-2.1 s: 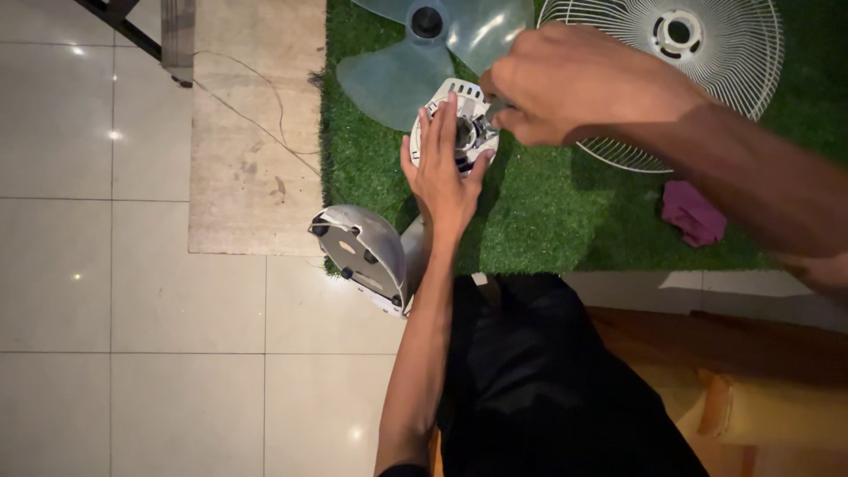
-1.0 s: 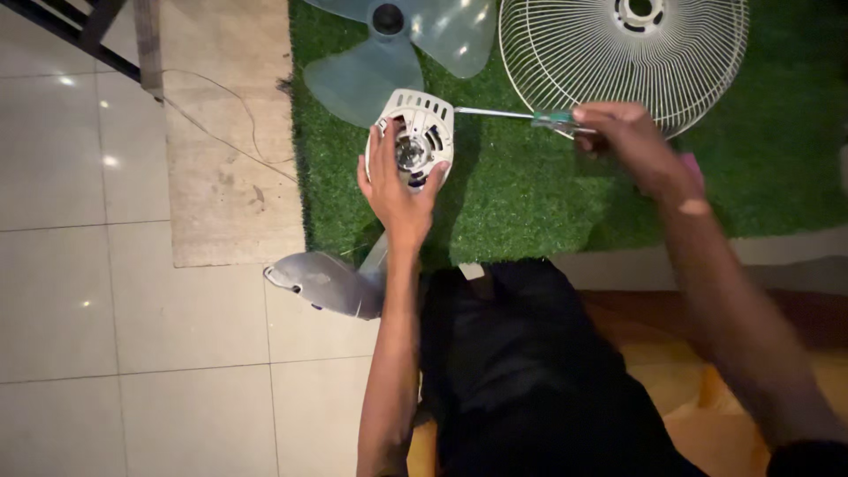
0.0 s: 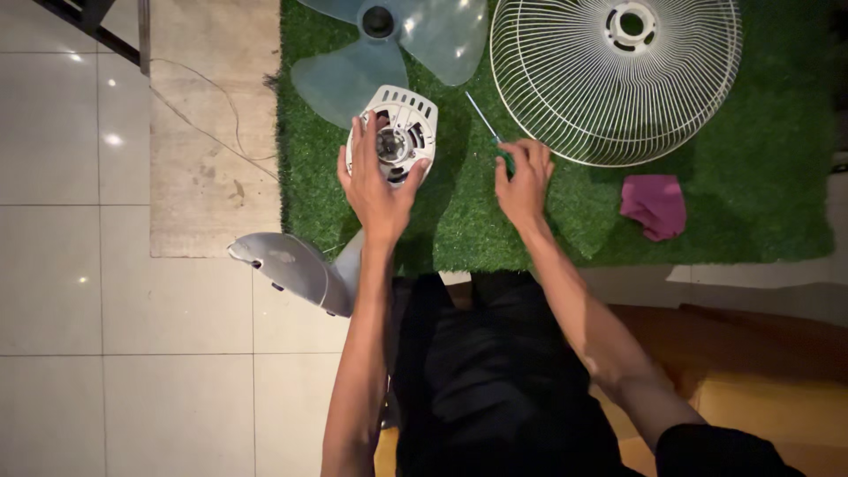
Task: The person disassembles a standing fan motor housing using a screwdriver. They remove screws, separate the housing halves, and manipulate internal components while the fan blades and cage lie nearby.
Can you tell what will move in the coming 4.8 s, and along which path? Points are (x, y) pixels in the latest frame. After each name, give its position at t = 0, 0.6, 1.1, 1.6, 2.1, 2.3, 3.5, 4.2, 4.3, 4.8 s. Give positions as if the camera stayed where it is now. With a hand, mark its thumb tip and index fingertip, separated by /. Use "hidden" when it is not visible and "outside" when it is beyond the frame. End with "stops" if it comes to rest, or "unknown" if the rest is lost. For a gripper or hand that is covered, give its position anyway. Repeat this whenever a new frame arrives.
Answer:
white fan body with motor housing and base: (391, 159) (409, 161) (413, 176) (412, 185) (412, 189) (414, 189) (411, 187) (416, 192) (418, 192) (411, 188)
left hand: (425, 162)/(368, 115) (444, 170)/(404, 99) (400, 164)/(378, 101) (395, 165)/(381, 112) (410, 156)/(387, 123) (389, 145)/(382, 117) (396, 234)/(360, 183) (401, 225)/(393, 208) (407, 222)/(396, 206) (405, 219)/(378, 157)
right hand: (499, 161)/(502, 149) (481, 166)/(478, 156) (490, 164)/(492, 159) (485, 123)/(486, 119) (432, 124)/(434, 118) (433, 126)/(435, 120) (422, 122)/(425, 117) (416, 126)/(419, 123) (413, 126)/(416, 123) (419, 117)/(421, 117)

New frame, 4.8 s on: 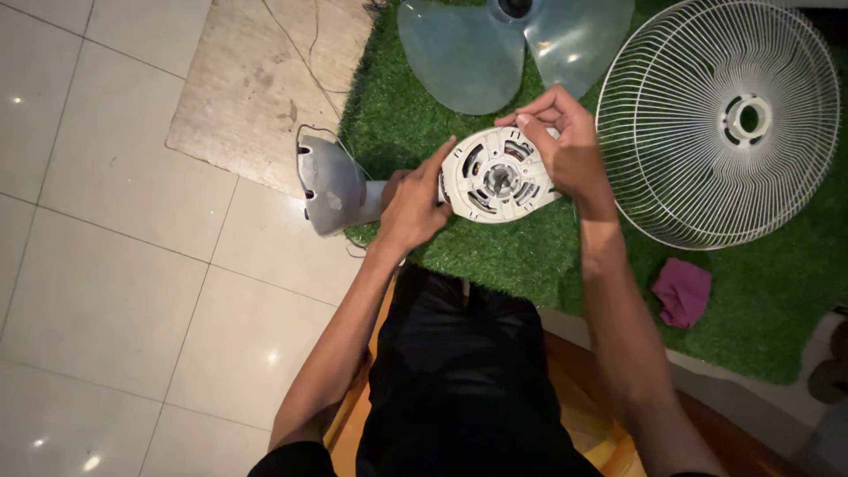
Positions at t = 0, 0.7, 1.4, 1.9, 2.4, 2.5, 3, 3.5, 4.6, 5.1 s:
white fan body with motor housing and base: (474, 180) (471, 182) (484, 189) (505, 183) (499, 184) (499, 185) (500, 180) (495, 176) (502, 176) (509, 176)
left hand: (451, 206)/(453, 133) (460, 160)/(444, 123) (491, 162)/(472, 141) (496, 132)/(475, 108) (482, 135)/(464, 112) (487, 135)/(465, 108) (467, 144)/(459, 110) (460, 195)/(463, 157) (468, 183)/(462, 141) (516, 154)/(448, 140)
right hand: (520, 115)/(521, 115) (508, 121)/(512, 119) (530, 127)/(530, 128) (566, 123)/(571, 121) (546, 130)/(550, 127) (542, 134)/(547, 129) (550, 127)/(555, 125) (547, 122)/(551, 123) (549, 118)/(554, 119) (549, 112)/(553, 111)

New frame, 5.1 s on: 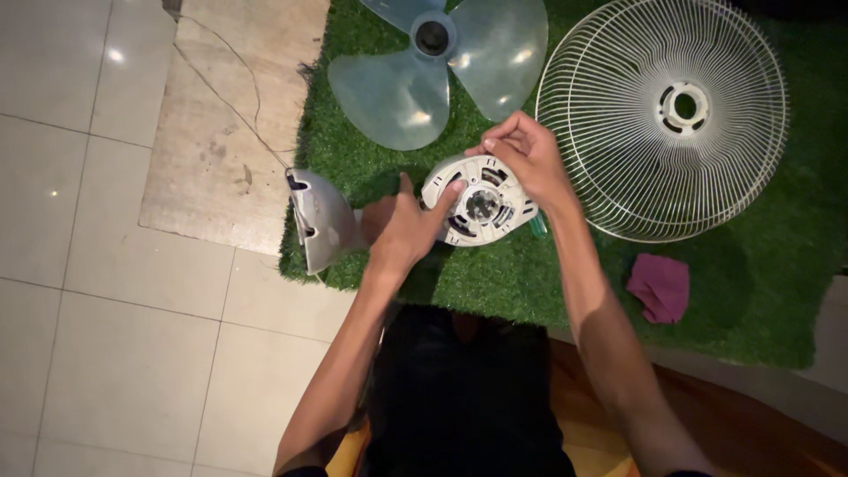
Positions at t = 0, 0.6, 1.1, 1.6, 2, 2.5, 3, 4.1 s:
left hand: (460, 188)/(400, 181) (445, 180)/(390, 173) (462, 180)/(409, 166) (477, 174)/(424, 148) (455, 248)/(409, 170) (425, 235)/(418, 201) (428, 237)/(421, 199) (433, 243)/(385, 176)
right hand: (487, 141)/(491, 140) (464, 144)/(466, 142) (498, 134)/(503, 132) (503, 148)/(498, 138) (497, 143)/(491, 136) (486, 139)/(484, 131) (484, 141)/(481, 132) (479, 141)/(476, 130)

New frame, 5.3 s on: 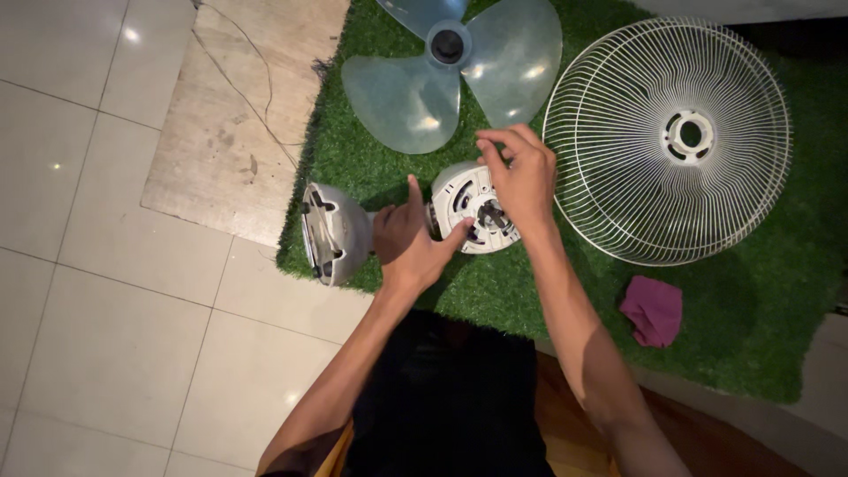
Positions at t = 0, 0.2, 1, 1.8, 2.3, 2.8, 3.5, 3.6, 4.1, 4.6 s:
white fan body with motor housing and base: (462, 209) (461, 207) (467, 206) (475, 202) (477, 202) (477, 198) (477, 195) (477, 195) (476, 192) (480, 188)
left hand: (470, 224)/(409, 176) (467, 219)/(408, 177) (472, 214)/(417, 177) (478, 211)/(424, 178) (483, 211)/(425, 173) (485, 208)/(425, 170) (486, 206)/(424, 168) (485, 205)/(424, 166) (485, 202)/(425, 166) (490, 194)/(431, 164)
right hand: (482, 144)/(480, 133) (485, 138)/(489, 121) (507, 156)/(503, 142) (503, 180)/(501, 175) (506, 181)/(503, 174) (510, 175)/(503, 171) (506, 174)/(500, 171) (506, 172)/(500, 169) (507, 164)/(506, 157) (508, 167)/(515, 155)

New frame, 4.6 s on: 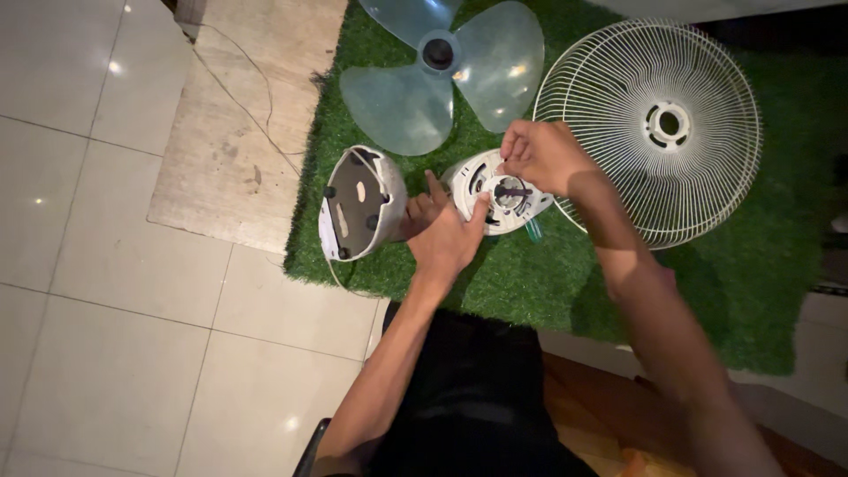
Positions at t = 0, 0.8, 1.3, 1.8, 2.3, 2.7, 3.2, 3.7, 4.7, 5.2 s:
white fan body with motor housing and base: (476, 193) (478, 196) (475, 194) (475, 200) (489, 196) stops
green-handled screwdriver: (533, 228) (535, 225) (549, 199) (651, 176) (617, 196) (596, 195) (580, 194) (577, 193) (570, 191) (561, 182)
left hand: (486, 198)/(427, 174) (473, 200)/(426, 177) (471, 199)/(420, 165) (462, 206)/(471, 172) (477, 200)/(487, 165) (479, 204)/(489, 168) stops
right hand: (501, 172)/(506, 160) (531, 223)/(543, 203) (551, 213)/(554, 204) (677, 178)/(677, 176) (637, 197)/(648, 183) (606, 193)/(619, 177) (590, 195)/(602, 177) (591, 196)/(604, 177) (582, 190)/(601, 171) (584, 181)/(612, 179)

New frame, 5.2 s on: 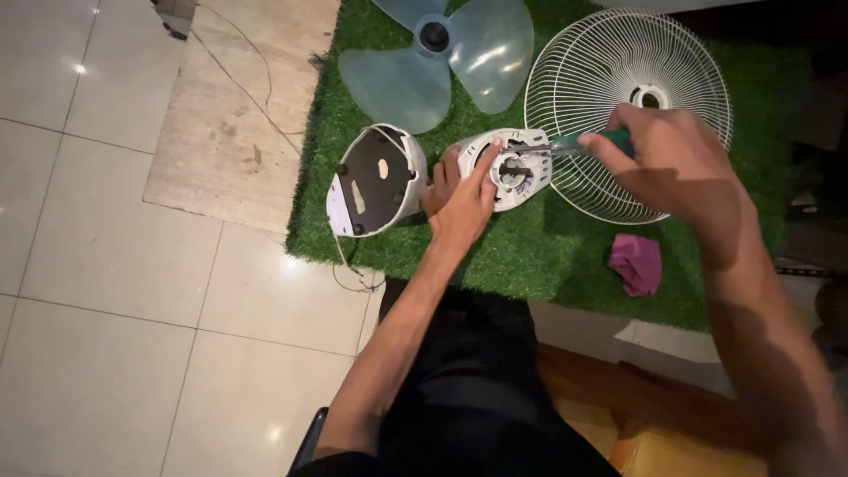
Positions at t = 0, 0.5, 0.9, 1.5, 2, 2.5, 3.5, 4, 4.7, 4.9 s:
green-handled screwdriver: (566, 144) (567, 139) (566, 142) (563, 133) (560, 140) (565, 149) (550, 132) (553, 133) (548, 131) (558, 130)
right hand: (586, 146)/(611, 145) (592, 143)/(615, 132) (582, 157)/(589, 142) (573, 148)/(591, 112) (573, 162)/(586, 135) (578, 168)/(593, 140) (553, 154)/(571, 115) (560, 151)/(587, 113) (562, 131)/(599, 122) (571, 146)/(587, 107)

